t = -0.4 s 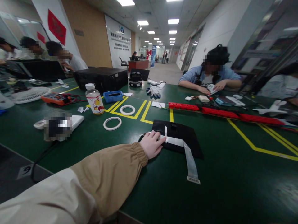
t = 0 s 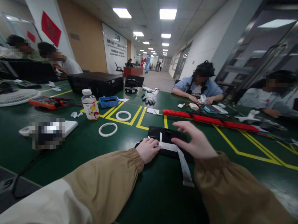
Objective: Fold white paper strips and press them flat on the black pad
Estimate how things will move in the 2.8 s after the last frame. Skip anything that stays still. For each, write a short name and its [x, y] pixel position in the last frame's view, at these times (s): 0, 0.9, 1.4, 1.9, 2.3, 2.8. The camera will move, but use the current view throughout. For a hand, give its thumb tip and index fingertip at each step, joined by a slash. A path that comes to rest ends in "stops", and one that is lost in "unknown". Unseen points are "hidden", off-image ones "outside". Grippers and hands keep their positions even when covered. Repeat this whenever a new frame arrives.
black pad: [169, 141] [237, 153] [246, 155] [257, 158] [270, 162] [270, 162]
white flat strip with connector ends: [171, 147] [230, 150] [240, 152] [254, 155] [270, 158] [270, 158]
left hand: [157, 152]/[161, 148] [159, 169]/[162, 168] [160, 168]/[166, 167] [160, 164]/[166, 157] [160, 161]/[164, 150] [160, 162]/[165, 150]

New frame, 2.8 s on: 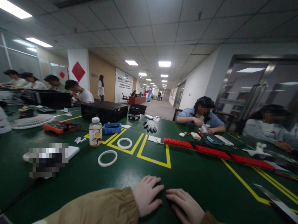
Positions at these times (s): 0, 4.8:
white flat strip with connector ends: [283, 206] [263, 170]
right hand: [173, 204]/[165, 200] [266, 171]/[249, 176]

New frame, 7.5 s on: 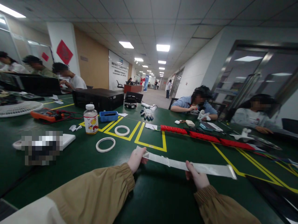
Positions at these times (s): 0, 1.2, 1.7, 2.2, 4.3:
white flat strip with connector ends: [181, 165] [168, 157] [166, 166] [165, 170] [165, 174]
left hand: [147, 146]/[147, 158] [144, 144]/[142, 150] [145, 155]/[149, 157] [156, 160]/[156, 162] [156, 164]/[158, 155]
right hand: [185, 160]/[187, 173] [183, 167]/[176, 161] [175, 172]/[174, 174] [173, 174]/[172, 176] unknown

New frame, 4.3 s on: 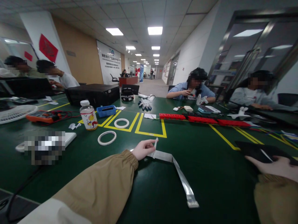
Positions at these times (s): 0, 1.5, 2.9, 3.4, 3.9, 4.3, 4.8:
white flat strip with connector ends: [167, 157] [165, 152] [165, 152] [166, 153] [167, 153] [165, 150] [165, 150]
left hand: [157, 149]/[159, 141] [155, 146]/[154, 129] [160, 156]/[159, 143] [158, 162]/[158, 145] [157, 161]/[158, 146] [156, 157]/[158, 146] [157, 157]/[157, 145]

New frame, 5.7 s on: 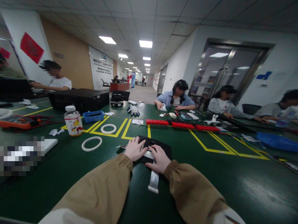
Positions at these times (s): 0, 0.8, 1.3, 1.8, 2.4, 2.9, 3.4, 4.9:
black pad: [153, 149] [154, 150] [155, 151] [156, 151] [215, 149] hidden hidden [216, 153]
white flat strip with connector ends: [150, 155] [151, 156] [152, 158] [152, 158] [203, 146] hidden hidden [216, 150]
left hand: [147, 148]/[146, 141] [146, 149]/[147, 151] [139, 146]/[139, 142] [136, 147]/[135, 141] [131, 148]/[129, 144] stops
right hand: [147, 165]/[149, 147] [146, 165]/[149, 148] [147, 165]/[150, 150] [148, 165]/[150, 150] [198, 146]/[208, 145] unknown

